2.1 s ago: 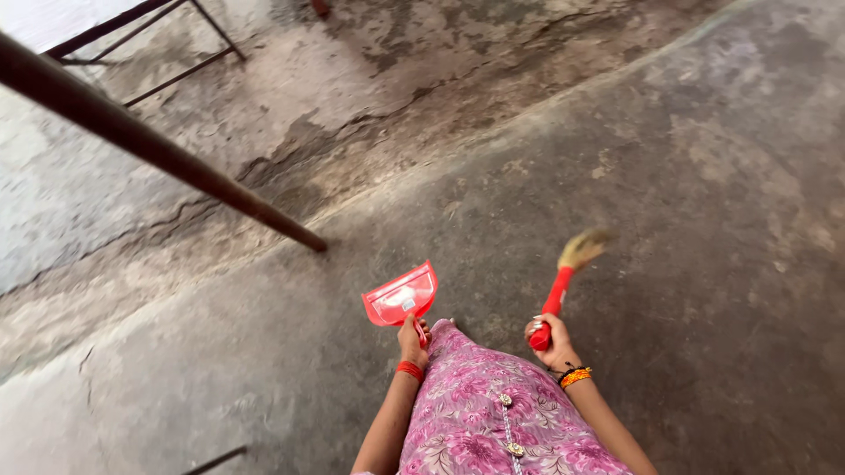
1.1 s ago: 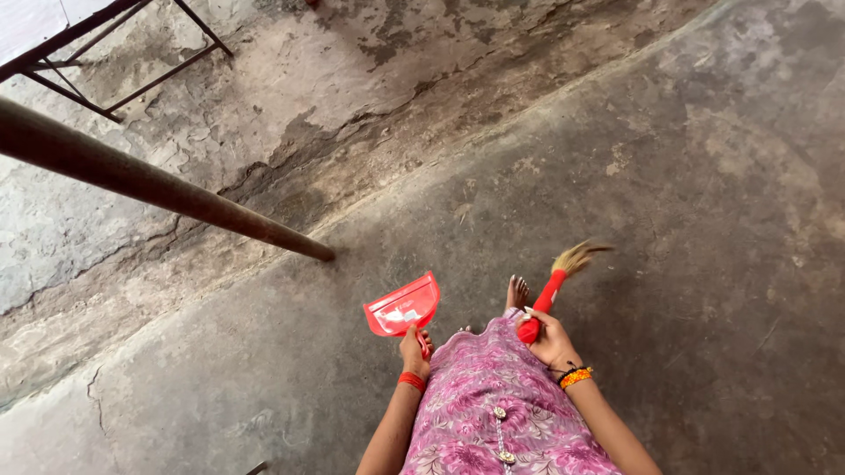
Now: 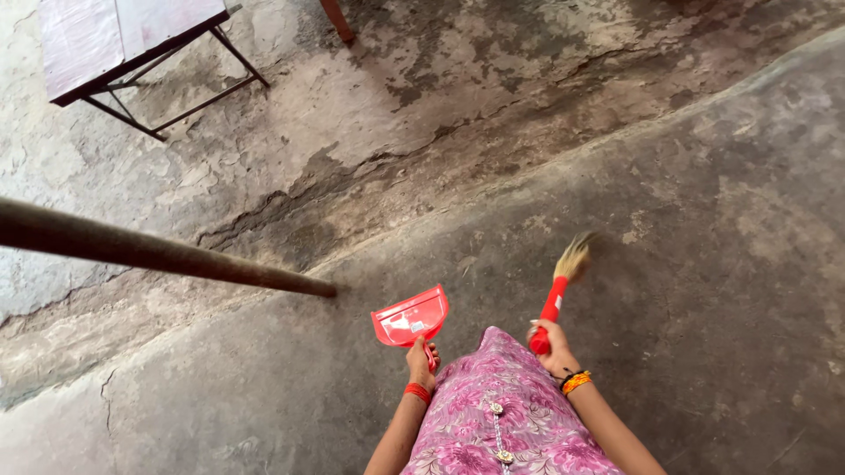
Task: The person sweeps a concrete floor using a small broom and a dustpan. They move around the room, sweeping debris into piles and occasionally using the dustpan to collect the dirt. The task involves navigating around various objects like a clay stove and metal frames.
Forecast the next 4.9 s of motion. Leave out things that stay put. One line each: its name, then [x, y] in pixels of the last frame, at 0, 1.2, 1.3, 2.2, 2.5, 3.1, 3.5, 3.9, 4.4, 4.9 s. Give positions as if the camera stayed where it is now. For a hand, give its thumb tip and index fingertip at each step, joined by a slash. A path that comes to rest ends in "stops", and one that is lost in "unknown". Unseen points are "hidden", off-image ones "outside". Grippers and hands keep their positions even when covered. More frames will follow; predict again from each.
red plastic dustpan: [412, 318] [437, 232] [439, 227] [449, 207] [462, 216] [523, 200] [570, 206] [584, 195] [601, 161] [625, 130]
small straw broom with red handle: [560, 285] [579, 219] [592, 215] [602, 259] [621, 252] [620, 246] [760, 277] [654, 198] [758, 216] [732, 148]
left hand: [419, 328]/[427, 335] [441, 249]/[447, 257] [441, 241]/[448, 251] [450, 221]/[453, 228] [462, 231]/[465, 239] [523, 216]/[527, 227] [567, 221]/[569, 231] [581, 211]/[583, 221] [601, 173]/[603, 183] [625, 143]/[627, 152]
right hand: [531, 316]/[534, 320] [550, 255]/[551, 257] [552, 251]/[554, 253] [591, 291]/[584, 297] [568, 294]/[566, 301] [628, 298]/[615, 296] [692, 280]/[689, 284] [659, 256]/[651, 256] [740, 234]/[735, 239] [715, 193]/[717, 199]

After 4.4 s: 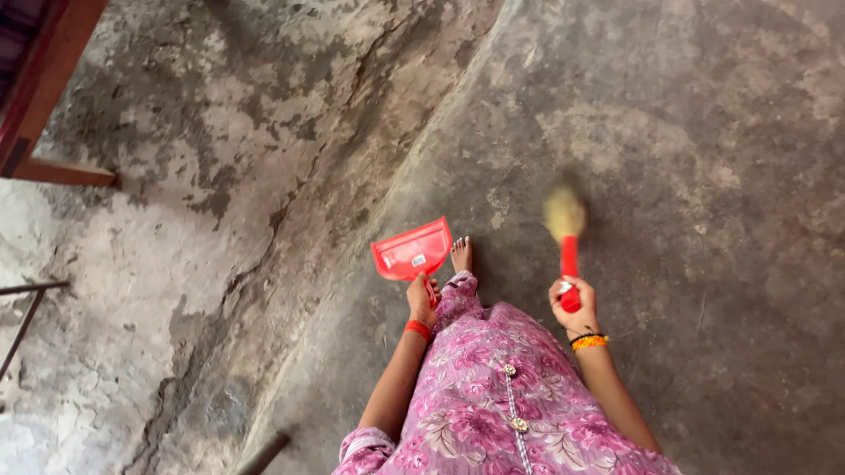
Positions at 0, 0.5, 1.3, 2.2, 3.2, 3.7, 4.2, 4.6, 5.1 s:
red plastic dustpan: [413, 252] [416, 205] [393, 218] [434, 191] [494, 213] [504, 193] [497, 169] [487, 104] [481, 73]
small straw broom with red handle: [569, 241] [514, 181] [569, 181] [560, 136] [580, 161] [743, 131] [586, 112] [650, 63] [663, 4]
left hand: [420, 266]/[429, 271] [423, 220]/[431, 226] [402, 230]/[412, 234] [446, 202]/[457, 206] [511, 225]/[519, 227] [520, 206]/[528, 211] [510, 179]/[519, 183] [500, 115]/[508, 120] [493, 79]/[503, 85]
right hand: [563, 270]/[562, 273] [523, 241]/[528, 245] [541, 208]/[545, 214] [588, 150]/[577, 159] [641, 181]/[639, 185] [702, 143]/[703, 147] [641, 139]/[637, 144] [677, 67]/[670, 73] [654, 34]/[656, 41]

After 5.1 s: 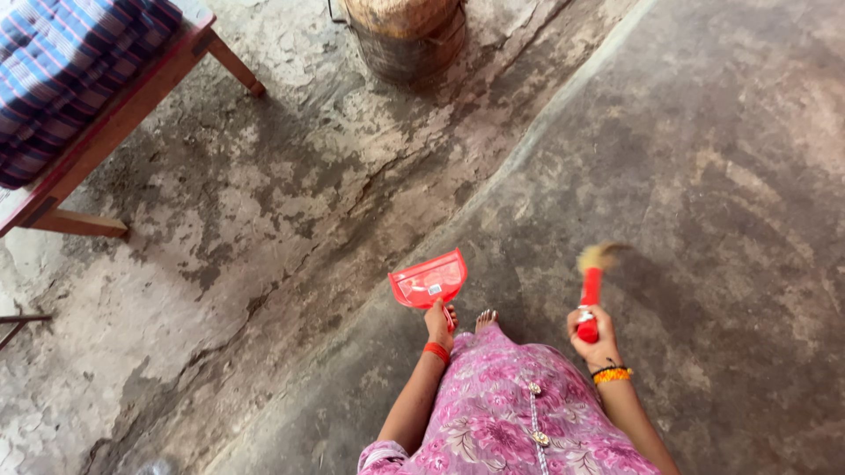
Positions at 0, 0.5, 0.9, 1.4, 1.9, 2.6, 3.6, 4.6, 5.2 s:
red plastic dustpan: [429, 281] [424, 266] [427, 259] [455, 238] [496, 222] [532, 202] [563, 118] [615, 59] [661, 33]
small straw broom with red handle: [593, 276] [487, 273] [606, 244] [561, 189] [603, 202] [644, 176] [751, 128] [802, 93] [759, 43]
left hand: [439, 290]/[447, 296] [433, 275]/[443, 280] [437, 265]/[445, 270] [466, 246]/[475, 252] [506, 232]/[513, 239] [540, 217]/[546, 227] [572, 130]/[576, 139] [619, 70]/[620, 80] [666, 47]/[665, 56]
right hand: [582, 300]/[584, 305] [527, 296]/[524, 301] [594, 256]/[593, 260] [584, 233]/[585, 235] [638, 231]/[624, 236] [656, 229]/[657, 232] [723, 164]/[724, 169] [747, 111]/[745, 117] [787, 75]/[776, 77]

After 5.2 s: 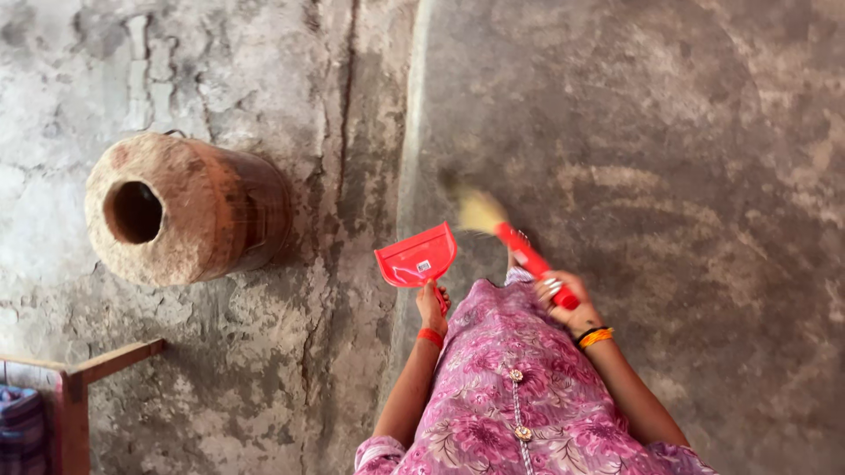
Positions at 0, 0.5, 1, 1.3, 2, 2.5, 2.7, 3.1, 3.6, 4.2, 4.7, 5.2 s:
red plastic dustpan: [417, 257] [456, 215] [428, 212] [436, 184] [430, 91] [424, 71] [422, 70] [414, 48] [436, 14] outside outside outside
small straw broom with red handle: [508, 235] [654, 190] [498, 171] [611, 140] [491, 76] [632, 50] [634, 23] outside outside outside outside outside
left hand: [429, 274]/[435, 278] [466, 239]/[474, 247] [443, 227]/[450, 229] [448, 195]/[455, 200] [445, 105]/[455, 113] [438, 84]/[445, 90] [434, 79]/[443, 85] [427, 56]/[435, 62] [448, 27]/[455, 33] outside outside outside
right hand: [549, 270]/[541, 272] [601, 218]/[603, 222] [559, 200]/[547, 206] [627, 162]/[623, 166] [562, 111]/[550, 117] [610, 65]/[611, 72] [599, 56]/[597, 61] [528, 29]/[527, 37] outside outside outside outside

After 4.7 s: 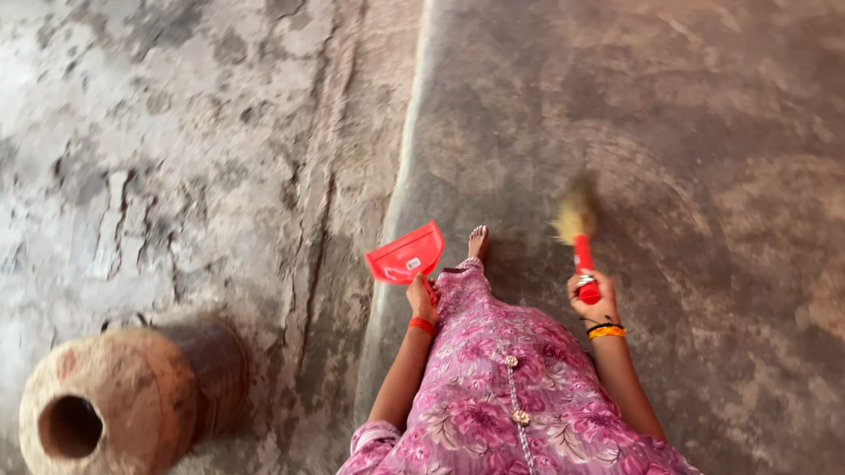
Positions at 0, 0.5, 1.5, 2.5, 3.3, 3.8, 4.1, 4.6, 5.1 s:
red plastic dustpan: [407, 256] [440, 191] [441, 150] [468, 73] [466, 64] [484, 32] [475, 5] outside outside
small straw broom with red handle: [581, 239] [541, 175] [587, 120] [650, 35] [567, 21] outside outside outside outside
left hand: [417, 268]/[425, 273] [448, 200]/[459, 212] [444, 158]/[452, 168] [475, 83]/[482, 92] [478, 76]/[486, 83] [494, 42]/[502, 50] [486, 17]/[491, 24] [466, 5]/[471, 11] outside
right hand: [583, 262]/[578, 263] [546, 226]/[550, 230] [559, 164]/[551, 170] [623, 46]/[607, 55] [594, 43]/[585, 53] [617, 21]/[614, 26] [577, 9]/[567, 22] outside/[591, 1] outside

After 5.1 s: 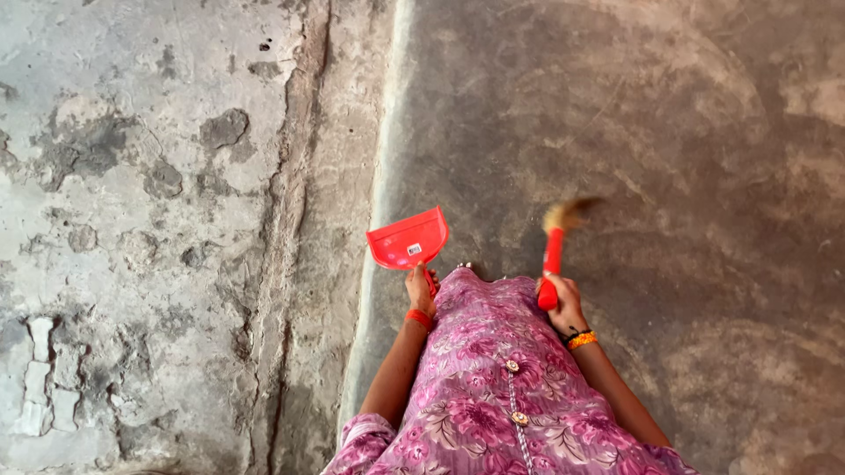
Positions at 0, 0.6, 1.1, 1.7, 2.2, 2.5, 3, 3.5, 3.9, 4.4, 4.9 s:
red plastic dustpan: [408, 240] [398, 226] [414, 204] [408, 306] [424, 364] [457, 344] [555, 349] [579, 370] [628, 416] [675, 433] [716, 466]
small straw broom with red handle: [554, 237] [494, 196] [581, 154] [439, 212] [475, 200] [510, 194] [527, 267] [532, 211] [566, 331] [577, 376] [633, 387]
left hand: [420, 257]/[426, 261] [411, 237]/[417, 240] [431, 219]/[441, 224] [426, 307]/[434, 303] [439, 357]/[447, 352] [471, 336]/[478, 329] [560, 339]/[565, 329] [589, 358]/[593, 349] [633, 404]/[633, 391] [679, 420]/[676, 407] [717, 452]/[714, 440]
right hand: [546, 266]/[539, 272] [530, 217]/[524, 223] [546, 169]/[544, 173] [492, 234]/[494, 237] [505, 225]/[503, 224] [529, 224]/[531, 224] [582, 237]/[581, 236] [575, 234]/[576, 231] [607, 304]/[604, 298] [641, 338]/[640, 331] [665, 347]/[630, 337]

